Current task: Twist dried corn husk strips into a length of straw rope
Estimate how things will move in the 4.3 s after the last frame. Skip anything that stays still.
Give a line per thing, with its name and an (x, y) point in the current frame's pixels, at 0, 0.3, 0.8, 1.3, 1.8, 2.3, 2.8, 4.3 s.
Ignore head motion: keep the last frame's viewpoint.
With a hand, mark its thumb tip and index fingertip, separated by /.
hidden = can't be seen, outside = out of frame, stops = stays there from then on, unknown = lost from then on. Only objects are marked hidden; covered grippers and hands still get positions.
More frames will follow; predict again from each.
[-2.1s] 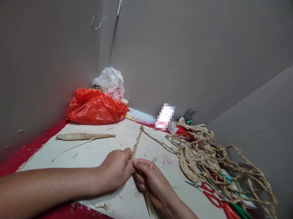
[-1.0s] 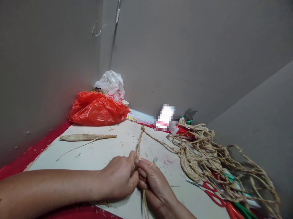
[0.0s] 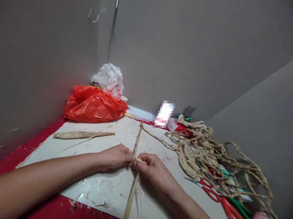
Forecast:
left hand: (135, 160)/(130, 165) (133, 160)/(130, 164) (134, 162)/(131, 167) (138, 159)/(133, 163) (136, 161)/(132, 167) (132, 165)/(128, 168) (141, 199)/(137, 200) (113, 131)/(109, 132)
right hand: (131, 162)/(141, 169) (134, 164)/(143, 174) (127, 164)/(125, 178) (141, 153)/(138, 156) (134, 157)/(140, 173) (133, 160)/(141, 177) (135, 162)/(133, 169) (132, 161)/(134, 170)

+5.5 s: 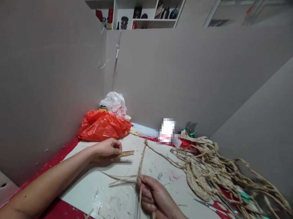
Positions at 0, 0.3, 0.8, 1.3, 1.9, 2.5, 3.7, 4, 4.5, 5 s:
braided corn husk rope: (141, 164) (142, 163) (144, 157) (145, 159) (145, 157) (145, 154) (144, 161) stops
wide dried corn husk: (108, 159) (110, 158) (118, 174) (119, 202) (124, 193) (125, 186) (139, 207) (139, 206) (135, 197) (131, 196)
left hand: (123, 154)/(120, 155) (129, 152)/(126, 150) (138, 172)/(135, 172) (132, 183)/(135, 177) (140, 175)/(137, 170) (138, 169)/(137, 167) (131, 187)/(137, 180) (133, 183)/(138, 175) (127, 154)/(121, 150) (136, 177)/(139, 172)
right hand: (139, 177)/(140, 185) (140, 177)/(141, 184) (142, 173)/(144, 182) (143, 171)/(145, 182) (139, 174)/(144, 183) (140, 176)/(146, 182) (140, 175)/(140, 182) (137, 184)/(140, 185) (136, 178)/(140, 182) (138, 175)/(143, 185)

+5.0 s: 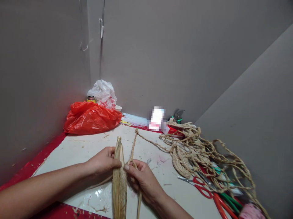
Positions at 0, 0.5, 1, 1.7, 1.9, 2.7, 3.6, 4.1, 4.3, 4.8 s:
wide dried corn husk: (119, 186) (115, 189) (115, 189) (62, 134) (64, 137) (74, 143) stops
narrow corn husk strip: hidden hidden hidden (126, 176) (124, 179) (117, 175) (94, 180) (93, 180) (93, 179) (92, 181)
left hand: (124, 167)/(127, 162) (119, 174)/(124, 177) (124, 172)/(123, 171) (80, 117)/(81, 118) unknown
right hand: (126, 165)/(132, 173) (125, 166)/(130, 174) (123, 168)/(130, 172) (123, 175)/(128, 177) (122, 175)/(128, 177) (127, 161)/(130, 178) (130, 160)/(124, 178) (129, 161)/(127, 182) stops

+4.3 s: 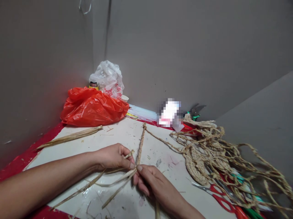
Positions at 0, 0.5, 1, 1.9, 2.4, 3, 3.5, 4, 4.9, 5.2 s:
narrow corn husk strip: (92, 182) (91, 184) (91, 185) (86, 180) (83, 168) (92, 180) hidden hidden hidden hidden
left hand: (138, 170)/(133, 168) (135, 165)/(130, 166) (137, 148)/(136, 166) (139, 171)/(132, 164) (134, 153)/(130, 151) (134, 172)/(134, 172) (133, 171)/(138, 167) (134, 172)/(134, 172) (133, 166)/(134, 166) (132, 171)/(132, 174)
right hand: (136, 163)/(134, 186) (136, 166)/(133, 186) (137, 165)/(135, 186) (137, 167)/(136, 188) (137, 167)/(141, 190) (137, 167)/(140, 190) (137, 168)/(140, 191) (136, 167)/(142, 193) (135, 166)/(142, 191) (134, 169)/(142, 188)

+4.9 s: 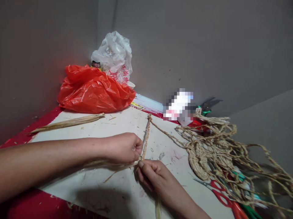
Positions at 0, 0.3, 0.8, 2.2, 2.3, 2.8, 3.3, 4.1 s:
left hand: (136, 158)/(137, 158) (134, 163)/(135, 165) (139, 179)/(138, 170) (142, 166)/(141, 175) (141, 166)/(141, 175) (137, 165)/(136, 171) (139, 166)/(135, 169) (141, 169)/(136, 170)
right hand: (139, 159)/(144, 184) (137, 161)/(144, 181) (138, 166)/(150, 185) (141, 167)/(142, 179) (141, 167)/(141, 178) (142, 167)/(142, 180) (127, 173)/(126, 186) (140, 162)/(145, 177)

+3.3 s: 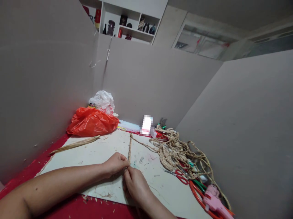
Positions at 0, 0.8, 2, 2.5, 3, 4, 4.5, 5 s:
left hand: (129, 165)/(127, 168) (130, 166)/(127, 169) (130, 160)/(131, 164) (129, 166)/(130, 173) (130, 167)/(127, 172) (135, 167)/(131, 170) (130, 167)/(132, 175) (131, 180)/(138, 159)
right hand: (122, 171)/(123, 182) (129, 162)/(133, 172) (131, 163)/(132, 168) (130, 168)/(132, 176) (133, 170)/(136, 179) (135, 160)/(134, 169) (131, 163)/(134, 175) (130, 167)/(138, 176)

